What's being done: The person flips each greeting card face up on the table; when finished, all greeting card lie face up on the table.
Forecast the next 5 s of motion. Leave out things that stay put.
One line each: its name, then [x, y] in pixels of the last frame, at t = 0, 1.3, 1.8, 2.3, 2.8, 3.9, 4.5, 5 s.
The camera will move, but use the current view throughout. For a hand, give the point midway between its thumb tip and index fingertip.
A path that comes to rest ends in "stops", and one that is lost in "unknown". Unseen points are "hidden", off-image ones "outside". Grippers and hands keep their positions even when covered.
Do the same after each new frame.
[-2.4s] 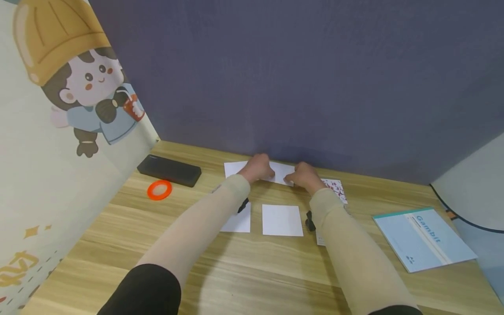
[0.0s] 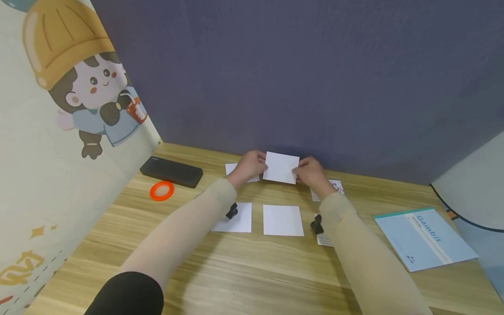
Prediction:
white greeting card with plum blossom print: [281, 168] [286, 162] [288, 164] [291, 172] [292, 171] [283, 169] [282, 179] [283, 182]
left hand: [268, 162] [274, 162] [275, 167] [278, 174] [277, 171] [269, 165] [269, 175] [270, 181]
right hand: [299, 168] [302, 164] [303, 164] [300, 167] [299, 168] [298, 165] [295, 179] [298, 187]

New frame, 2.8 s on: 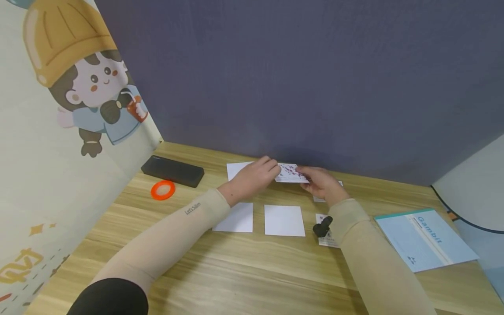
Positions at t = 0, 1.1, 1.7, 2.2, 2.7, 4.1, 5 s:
white greeting card with plum blossom print: [291, 173] [283, 170] [281, 181] [282, 183] [283, 184] [276, 185] [291, 182]
left hand: [277, 173] [269, 166] [268, 176] [270, 183] [274, 186] [259, 175] [233, 173]
right hand: [299, 170] [298, 167] [295, 181] [297, 189] [296, 189] [278, 179] [260, 172]

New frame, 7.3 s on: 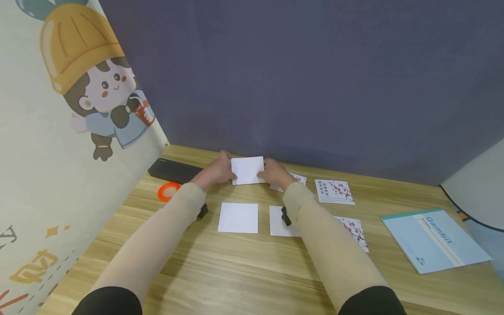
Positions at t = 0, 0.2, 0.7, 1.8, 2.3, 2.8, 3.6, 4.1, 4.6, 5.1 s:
white greeting card with plum blossom print: [247, 171] [249, 166] [252, 162] [257, 158] [257, 157] [258, 158] [255, 165] [254, 165] [252, 164] [250, 162]
left hand: [235, 166] [235, 161] [238, 159] [244, 160] [243, 160] [242, 163] [240, 171] [238, 169] [234, 153] [233, 155]
right hand: [263, 169] [266, 164] [270, 160] [268, 160] [273, 160] [275, 151] [269, 159] [268, 160] [268, 158] [266, 156]

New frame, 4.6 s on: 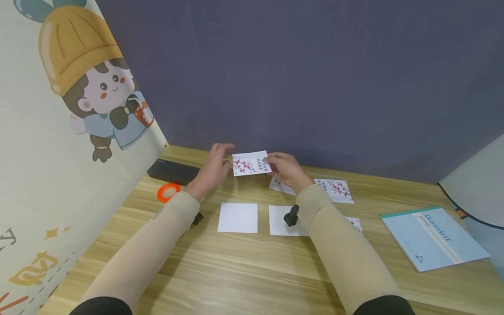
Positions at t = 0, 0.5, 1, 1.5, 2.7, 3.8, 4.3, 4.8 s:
white greeting card with plum blossom print: [251, 164] [249, 162] [246, 166] [243, 172] [242, 177] stops
left hand: [233, 153] [232, 155] [232, 159] [230, 166] [229, 178] [278, 215] [280, 222] [279, 221]
right hand: [267, 157] [265, 155] [263, 162] [259, 168] [258, 171] [303, 201] [304, 211] [303, 219]

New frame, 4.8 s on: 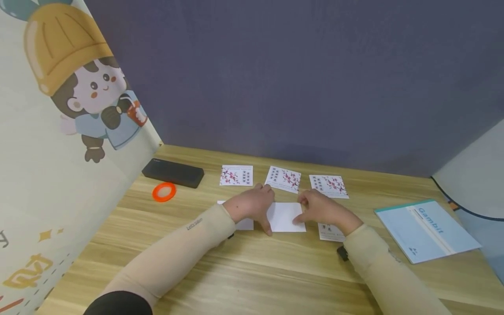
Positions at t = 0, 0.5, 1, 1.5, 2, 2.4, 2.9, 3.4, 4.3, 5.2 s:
white greeting card with plum blossom print: [286, 217] [286, 218] [285, 217] [285, 216] [285, 215] [285, 213] [285, 206] [284, 196] [288, 185] [292, 183]
left hand: [274, 218] [274, 217] [274, 217] [274, 217] [275, 215] [276, 207] [275, 196] [276, 188] [279, 185] [279, 190]
right hand: [299, 215] [298, 212] [297, 211] [298, 211] [298, 207] [298, 205] [299, 200] [303, 188] [306, 183] [309, 181]

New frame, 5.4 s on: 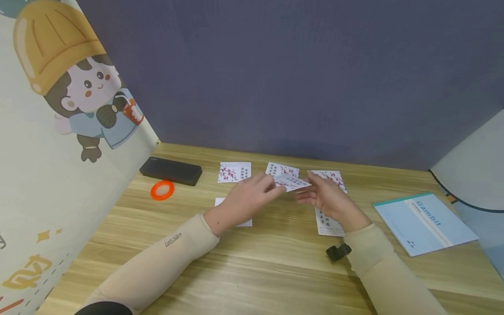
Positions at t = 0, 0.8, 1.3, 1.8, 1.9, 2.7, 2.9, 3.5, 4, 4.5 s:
white greeting card with plum blossom print: [291, 183] [292, 198] [290, 199] [288, 198] [288, 197] [283, 206] [281, 211] [282, 213] stops
left hand: [278, 190] [283, 212] [279, 211] [269, 200] [269, 195] [270, 200] [268, 205] [268, 209] [268, 208] [246, 210]
right hand: [307, 176] [303, 183] [303, 186] [304, 186] [303, 186] [299, 196] [298, 204] [298, 207] [298, 205] [278, 197]

